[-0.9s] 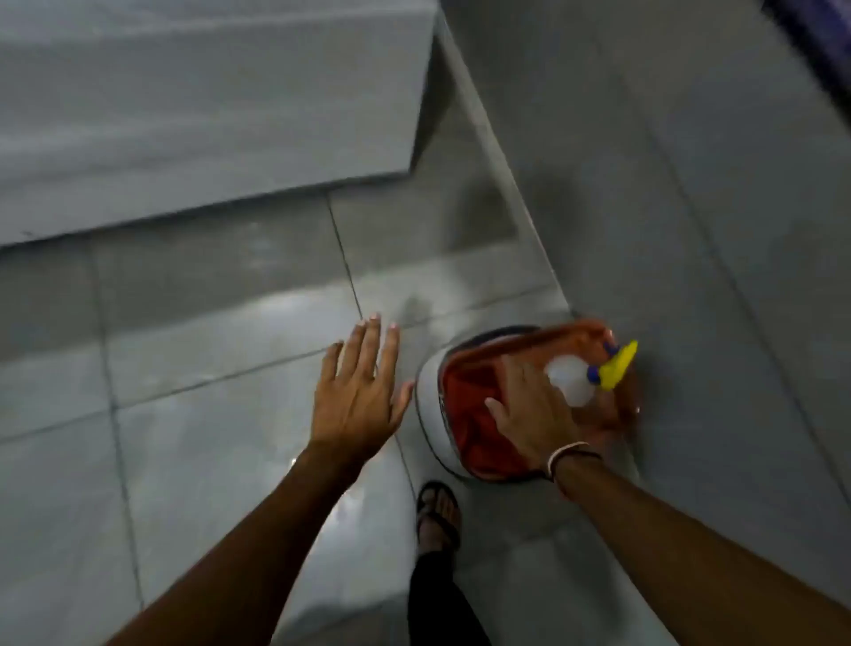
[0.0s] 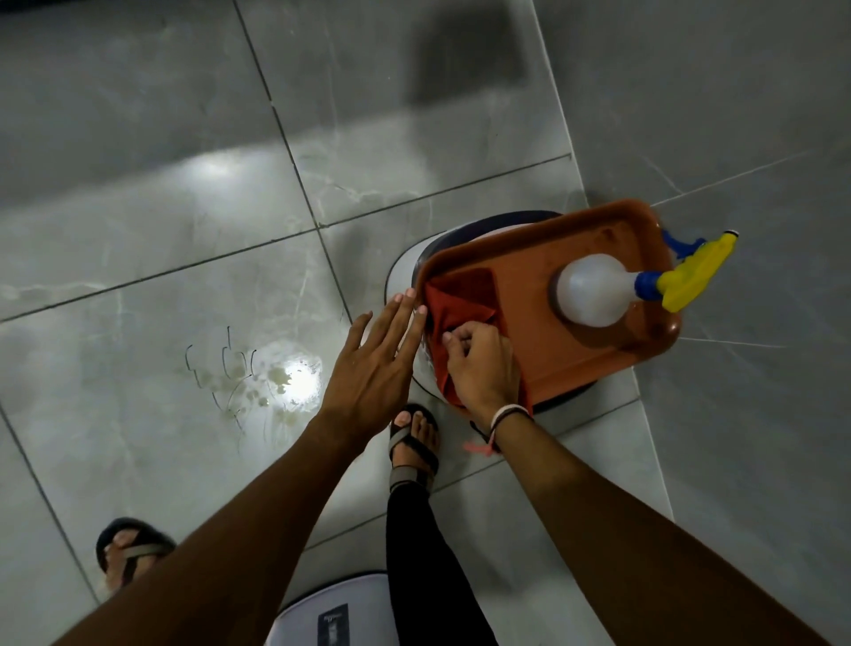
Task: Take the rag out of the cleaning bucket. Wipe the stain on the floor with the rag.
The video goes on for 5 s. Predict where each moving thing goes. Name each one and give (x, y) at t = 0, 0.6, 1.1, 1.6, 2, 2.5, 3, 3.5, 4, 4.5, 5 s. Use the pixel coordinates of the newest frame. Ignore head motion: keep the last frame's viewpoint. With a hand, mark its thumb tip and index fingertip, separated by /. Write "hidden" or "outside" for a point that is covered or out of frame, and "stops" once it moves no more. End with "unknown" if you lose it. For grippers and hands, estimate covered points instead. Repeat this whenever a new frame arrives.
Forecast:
red rag: (464, 320) (488, 339) (456, 338) (301, 359) (236, 335) (273, 353) (285, 469) (215, 401) (212, 325) (296, 380) (202, 444)
left hand: (399, 356)/(416, 300) (420, 353)/(427, 302) (301, 409)/(296, 361) (140, 454)/(110, 430) (142, 447)/(110, 423) (139, 447)/(109, 422) (134, 449)/(107, 422) (130, 449)/(104, 422) stops
right hand: (446, 329)/(445, 343) (504, 282)/(504, 259) (458, 344)/(469, 290) (288, 364)/(306, 325) (209, 336)/(206, 305) (266, 375)/(235, 353) (287, 514)/(239, 498) (200, 453)/(179, 403) (171, 343)/(176, 294) (293, 412)/(259, 385) (187, 476)/(155, 465)

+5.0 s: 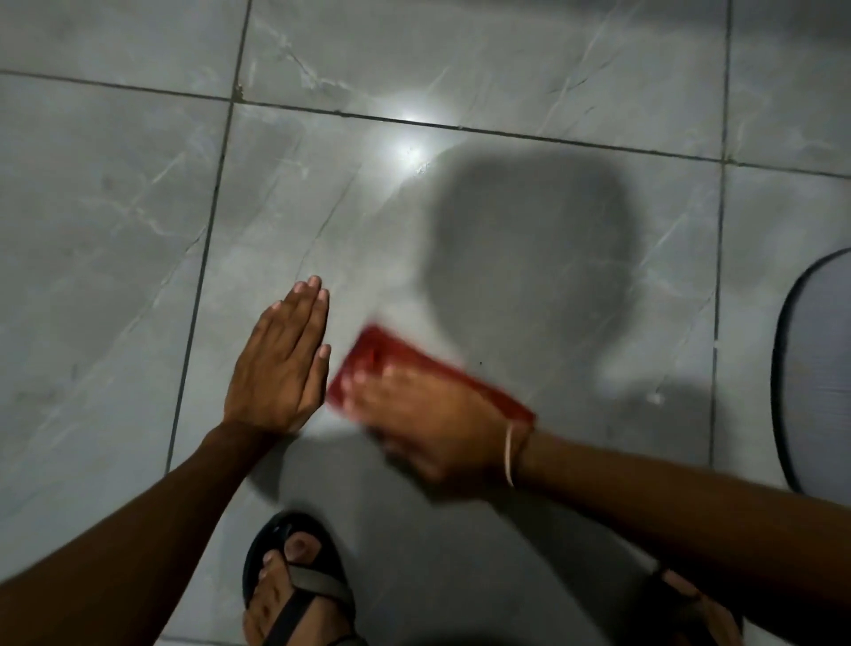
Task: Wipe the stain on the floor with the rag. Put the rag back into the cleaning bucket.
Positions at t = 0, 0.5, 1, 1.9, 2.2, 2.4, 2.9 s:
red rag: (425, 394) (485, 169) (634, 258) (617, 256) (602, 501) outside hidden
left hand: (320, 343)/(315, 289) (321, 346)/(315, 291) (323, 347)/(317, 293) (325, 348)/(318, 293) (446, 416)/(422, 340) outside outside
right hand: (389, 433)/(355, 389) (440, 156)/(439, 107) (616, 225)/(658, 194) (590, 270)/(599, 202) (612, 471)/(580, 402) outside unknown

